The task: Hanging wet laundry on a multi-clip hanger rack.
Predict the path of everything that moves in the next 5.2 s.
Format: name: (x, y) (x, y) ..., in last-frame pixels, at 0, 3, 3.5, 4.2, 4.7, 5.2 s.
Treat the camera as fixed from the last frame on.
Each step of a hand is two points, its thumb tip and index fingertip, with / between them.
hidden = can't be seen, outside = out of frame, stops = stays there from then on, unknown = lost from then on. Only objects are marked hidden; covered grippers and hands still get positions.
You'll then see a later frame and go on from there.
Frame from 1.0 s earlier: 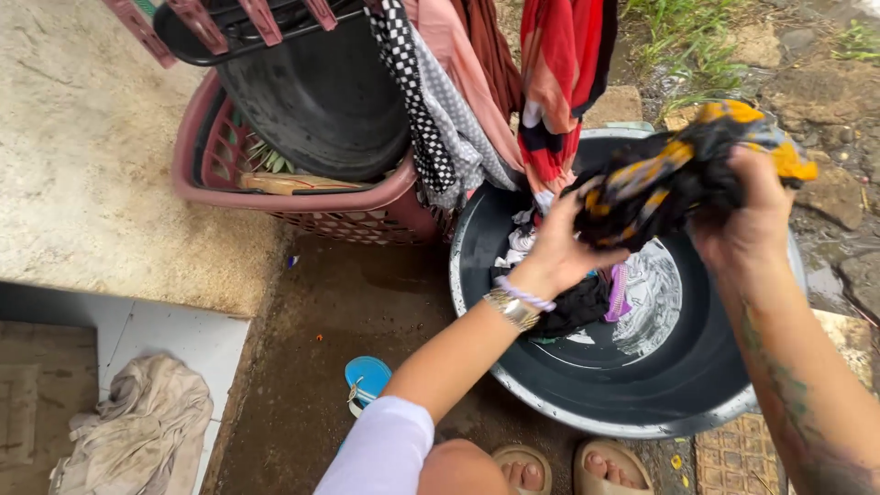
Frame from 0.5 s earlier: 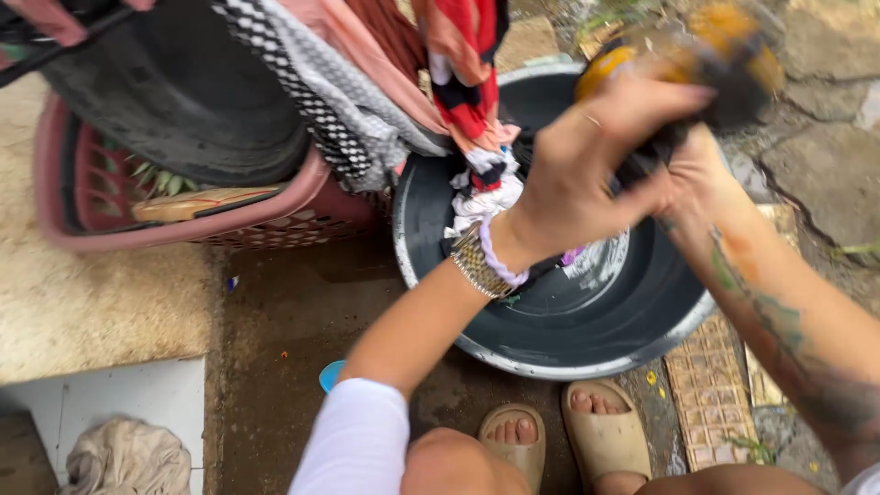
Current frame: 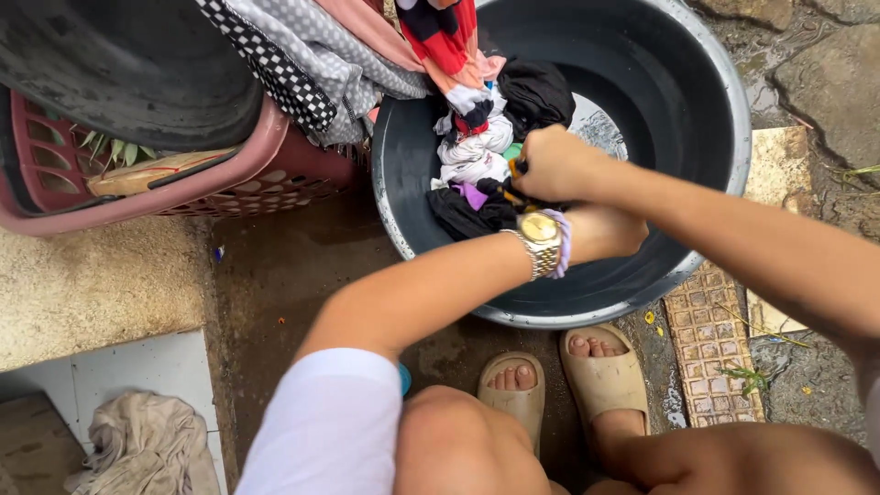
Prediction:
black garment with yellow flowers: (520, 179) (503, 99) (671, 87) (521, 155) (581, 8) (562, 77)
right hand: (516, 188)/(536, 174) (563, 0)/outside (806, 2)/outside (538, 118)/(525, 30) outside outside

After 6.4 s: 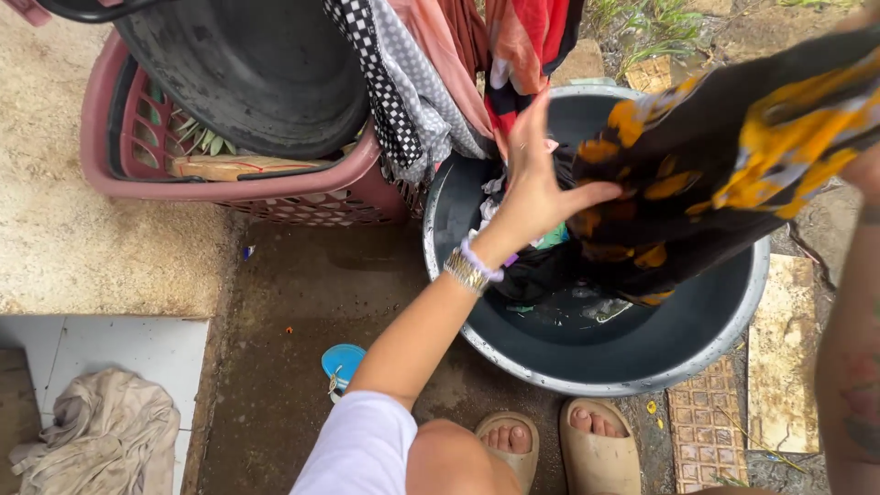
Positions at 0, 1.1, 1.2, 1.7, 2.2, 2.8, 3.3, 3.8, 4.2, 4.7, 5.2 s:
black garment with yellow flowers: (701, 172) (551, 126) (541, 135) (579, 85) (586, 58) (571, 77) (551, 82) (542, 96) (535, 127) (529, 130) (528, 113)
left hand: (609, 184)/(541, 96) (428, 21)/(445, 27) (435, 6)/outside outside outside outside outside outside (517, 21)/outside outside outside
right hand: (873, 65)/(856, 87) (705, 24)/outside (646, 17)/outside outside outside outside unknown

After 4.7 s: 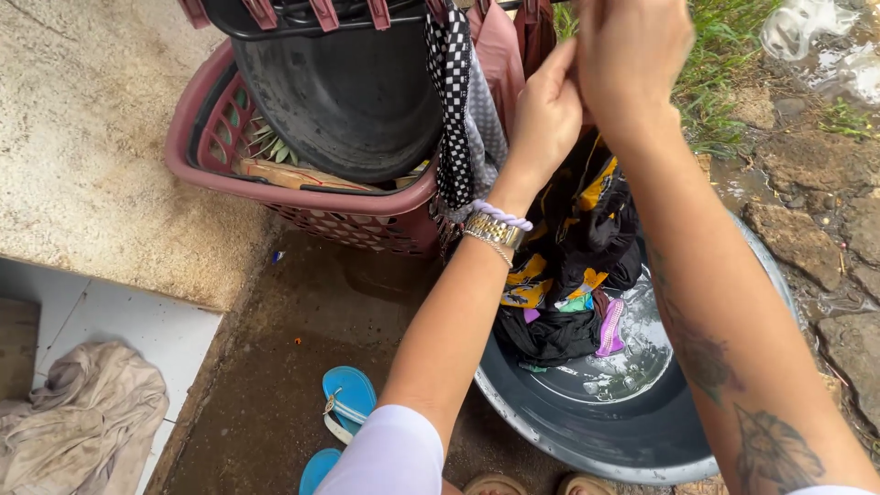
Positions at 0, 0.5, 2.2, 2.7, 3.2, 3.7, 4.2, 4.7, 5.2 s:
green printed garment: (575, 301) (575, 301) (575, 301) (575, 301) (575, 301) (575, 301) (577, 315) (530, 243) (554, 269)
small purple cloth: (610, 327) (610, 327) (610, 327) (618, 331) (595, 313) (653, 253) (653, 287) (586, 302) (600, 295)
left hand: (568, 71)/(575, 28) outside unknown

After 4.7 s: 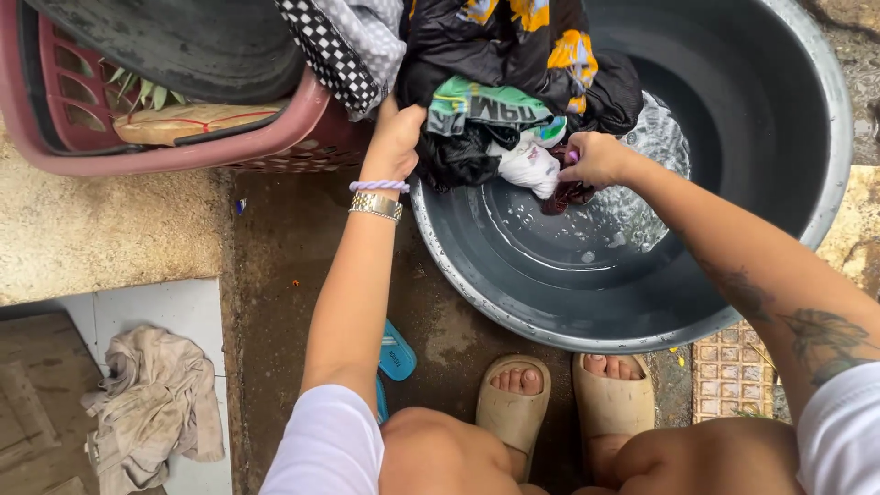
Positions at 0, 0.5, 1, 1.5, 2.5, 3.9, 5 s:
green printed garment: (484, 107) (518, 133) (521, 141) (473, 77) (392, 59) (225, 119) outside
small purple cloth: (571, 157) (582, 147) (531, 238) stops
left hand: (428, 102)/(426, 73) (468, 119)/(469, 81) (496, 163)/(481, 117) (489, 78)/(460, 28) (409, 10)/(416, 6) outside outside
right hand: (558, 179)/(573, 161) (558, 138)/(570, 118) (518, 115)/(508, 112) outside outside/(397, 16) outside outside

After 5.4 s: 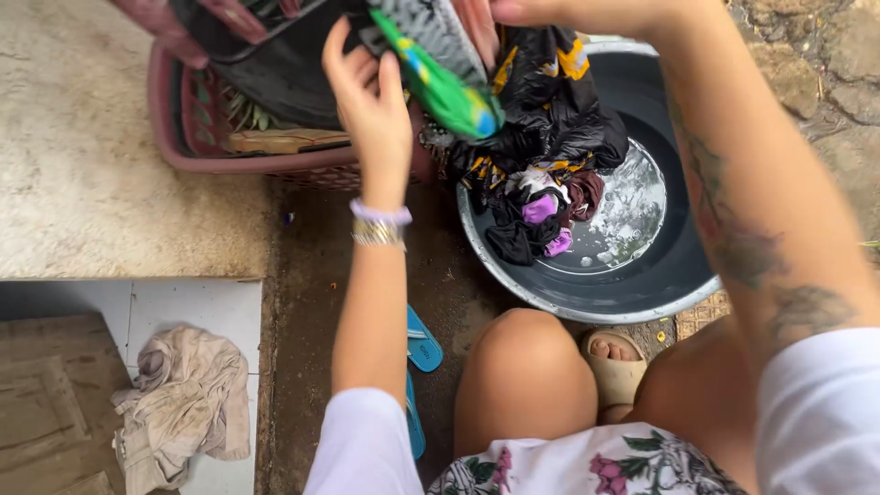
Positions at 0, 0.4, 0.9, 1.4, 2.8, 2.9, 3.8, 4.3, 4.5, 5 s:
plain black garment: (608, 138) (599, 151) (598, 153) (678, 123) (592, 172) (543, 191) (448, 167) (512, 147) (504, 155) (524, 186)
pink multi-clip hanger rack: (227, 21) outside stops
left hand: (397, 50)/(359, 20) (449, 367)/(457, 360) (435, 373)/(441, 385) (666, 60)/(724, 90) (557, 158)/(583, 122) (501, 153)/(514, 107) (443, 243)/(342, 195) (450, 182)/(446, 162) (461, 123)/(468, 124) (513, 106)/(480, 89)
right hand: (514, 13)/(510, 21) (609, 134)/(621, 133) (588, 167)/(606, 149) (681, 151)/(690, 98) (605, 133)/(580, 96) (560, 180)/(522, 138) (448, 94)/(425, 77) (593, 47)/(573, 35) (560, 75)/(551, 52) (565, 126)/(544, 107)

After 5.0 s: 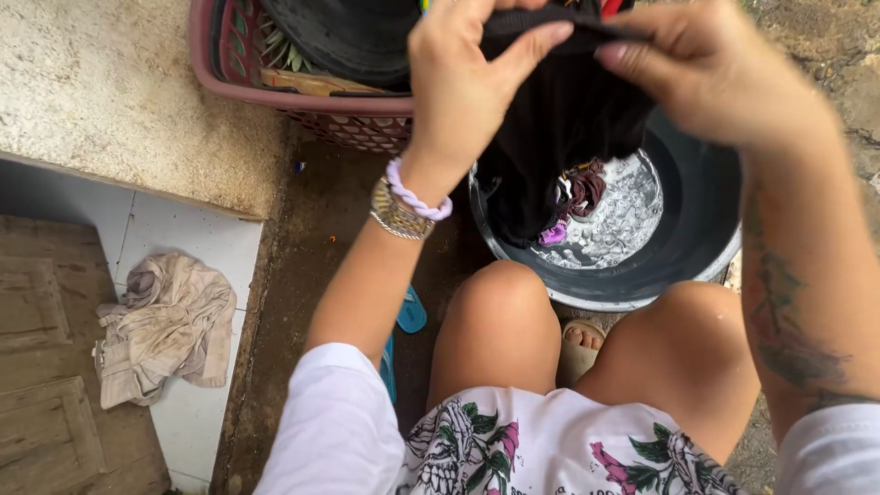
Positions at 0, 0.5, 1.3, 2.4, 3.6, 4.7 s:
plain black garment: (557, 110) (427, 79) (356, 123) (348, 79) (414, 111) (390, 63)
left hand: (563, 23)/(536, 0) outside (148, 144)/(128, 123) outside outside outside
right hand: (604, 65)/(587, 45) (552, 63)/(550, 56) (491, 6)/(469, 15) outside (414, 87)/(405, 51) (404, 39)/(388, 18)

